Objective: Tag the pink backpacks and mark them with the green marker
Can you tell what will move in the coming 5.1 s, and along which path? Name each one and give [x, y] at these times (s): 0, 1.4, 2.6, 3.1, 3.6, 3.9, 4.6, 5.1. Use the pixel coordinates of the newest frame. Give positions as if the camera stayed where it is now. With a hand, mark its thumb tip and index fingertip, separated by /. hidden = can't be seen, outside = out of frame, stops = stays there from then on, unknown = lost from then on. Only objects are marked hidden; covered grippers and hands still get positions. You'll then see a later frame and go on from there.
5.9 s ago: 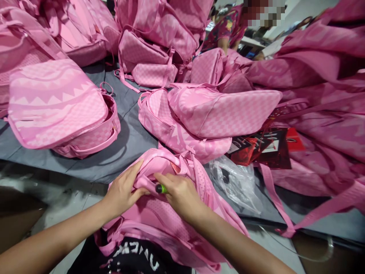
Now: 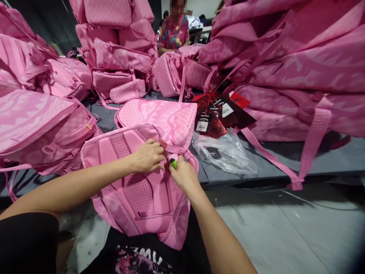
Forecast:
pink shark-print backpack: [137, 183] [131, 172] [127, 167] [126, 166] [128, 170] [137, 180] [146, 205] [160, 202]
green marker: [174, 163] [191, 184] [181, 175] [183, 173] [184, 176] [183, 178] [200, 179] [169, 192]
left hand: [165, 167]/[157, 159] [156, 172]/[156, 165] [156, 170]/[153, 169] [157, 171]/[153, 170] [157, 171]/[154, 171] [157, 168]/[155, 170] [162, 180]/[157, 178] [155, 155]/[163, 131]
right hand: [171, 163]/[176, 162] [192, 166]/[183, 167] [168, 167]/[170, 173] [168, 165]/[171, 173] [168, 167]/[170, 173] [167, 169]/[170, 174] [183, 179]/[182, 161] [159, 179]/[157, 171]

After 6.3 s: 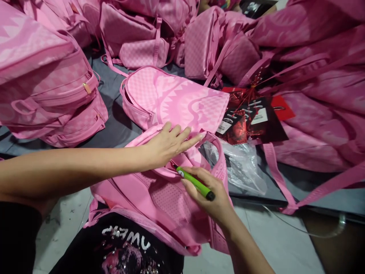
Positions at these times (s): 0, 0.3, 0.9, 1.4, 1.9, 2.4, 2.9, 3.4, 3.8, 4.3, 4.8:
pink shark-print backpack: [163, 190] [164, 189] [166, 184] [164, 185] [162, 185] [163, 185] [170, 197] [174, 195] [171, 188] [168, 190] [168, 186]
green marker: [194, 183] [190, 178] [193, 177] [189, 175] [186, 172] [183, 170] [178, 172] [182, 174] [176, 171] [164, 167] [160, 164]
left hand: [176, 151]/[202, 135] [175, 152]/[197, 131] [176, 148]/[196, 132] [174, 147]/[194, 132] [173, 148]/[193, 132] [172, 148]/[193, 132] [150, 152]/[179, 125] [148, 146]/[174, 123] [146, 141]/[174, 122] [140, 140]/[168, 120] [142, 139]/[168, 121]
right hand: [181, 178]/[180, 170] [181, 174]/[178, 167] [181, 173]/[179, 165] [177, 168]/[176, 164] [176, 167]/[175, 162] [175, 167]/[174, 162] [169, 168]/[168, 162] [172, 169]/[171, 162] [165, 168]/[165, 160] [154, 162]/[155, 154] [152, 158]/[152, 151]

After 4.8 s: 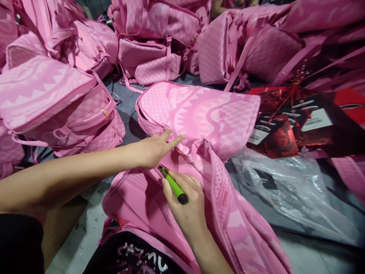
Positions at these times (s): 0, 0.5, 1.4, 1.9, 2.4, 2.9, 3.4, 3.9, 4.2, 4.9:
pink shark-print backpack: [185, 213] [185, 214] [182, 215] [179, 213] [166, 204] [174, 206] [172, 207] [173, 226] [162, 220] [157, 200]
green marker: [174, 186] [176, 187] [171, 182] [169, 182] [191, 199] [272, 178] [279, 192] [324, 232] [193, 176] [173, 170]
small black tag card: hidden hidden hidden hidden hidden hidden [271, 184] [246, 195] [173, 168] hidden
left hand: [155, 156]/[182, 137] [155, 157]/[182, 137] [155, 156]/[181, 137] [155, 155]/[180, 137] [154, 153]/[176, 136] [153, 156]/[177, 136] [153, 157]/[177, 136] [161, 164]/[165, 137] [144, 182]/[139, 151] [150, 177]/[143, 162]
right hand: [164, 179]/[164, 170] [166, 179]/[165, 170] [164, 178]/[162, 168] [164, 177]/[163, 168] [186, 189]/[184, 183] [270, 187]/[261, 173] [293, 196]/[282, 188] [268, 205]/[257, 197] [192, 178]/[179, 172] [180, 175]/[174, 179]

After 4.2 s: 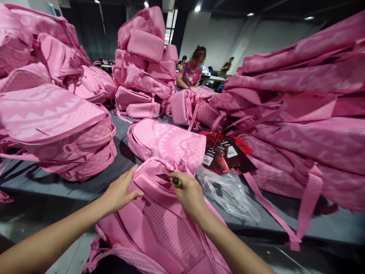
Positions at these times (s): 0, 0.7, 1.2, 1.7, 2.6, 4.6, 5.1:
pink shark-print backpack: [157, 221] [144, 206] [149, 207] [153, 208] [160, 217] outside [3, 97]
green marker: [177, 182] [161, 183] [160, 186] [153, 176] [155, 177] [64, 82] [52, 143]
left hand: [142, 191]/[137, 167] [145, 188]/[139, 177] [142, 186]/[140, 176] [140, 185]/[139, 173] [140, 185]/[138, 173] outside unknown
right hand: [176, 183]/[168, 180] [166, 186]/[162, 190] [163, 188]/[160, 191] [154, 179]/[147, 178] [157, 180]/[152, 183] [52, 85]/[41, 64] [49, 139]/[48, 134]

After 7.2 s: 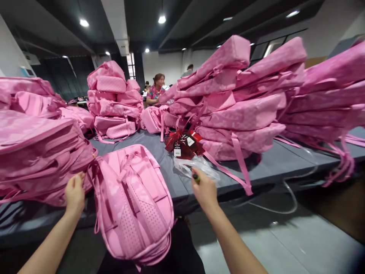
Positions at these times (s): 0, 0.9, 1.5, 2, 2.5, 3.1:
green marker: [196, 178] [175, 220] [177, 212] [177, 213] [174, 199] [169, 179]
left hand: [90, 173]/[92, 168] [134, 211]/[140, 200] [126, 177]/[124, 170] [124, 172]/[123, 174] [66, 225]/[59, 223] [159, 173]/[155, 175]
right hand: [190, 179]/[187, 169] [169, 216]/[166, 213] [174, 214]/[173, 216] [171, 215]/[169, 213] [172, 200]/[173, 201] [166, 175]/[164, 172]

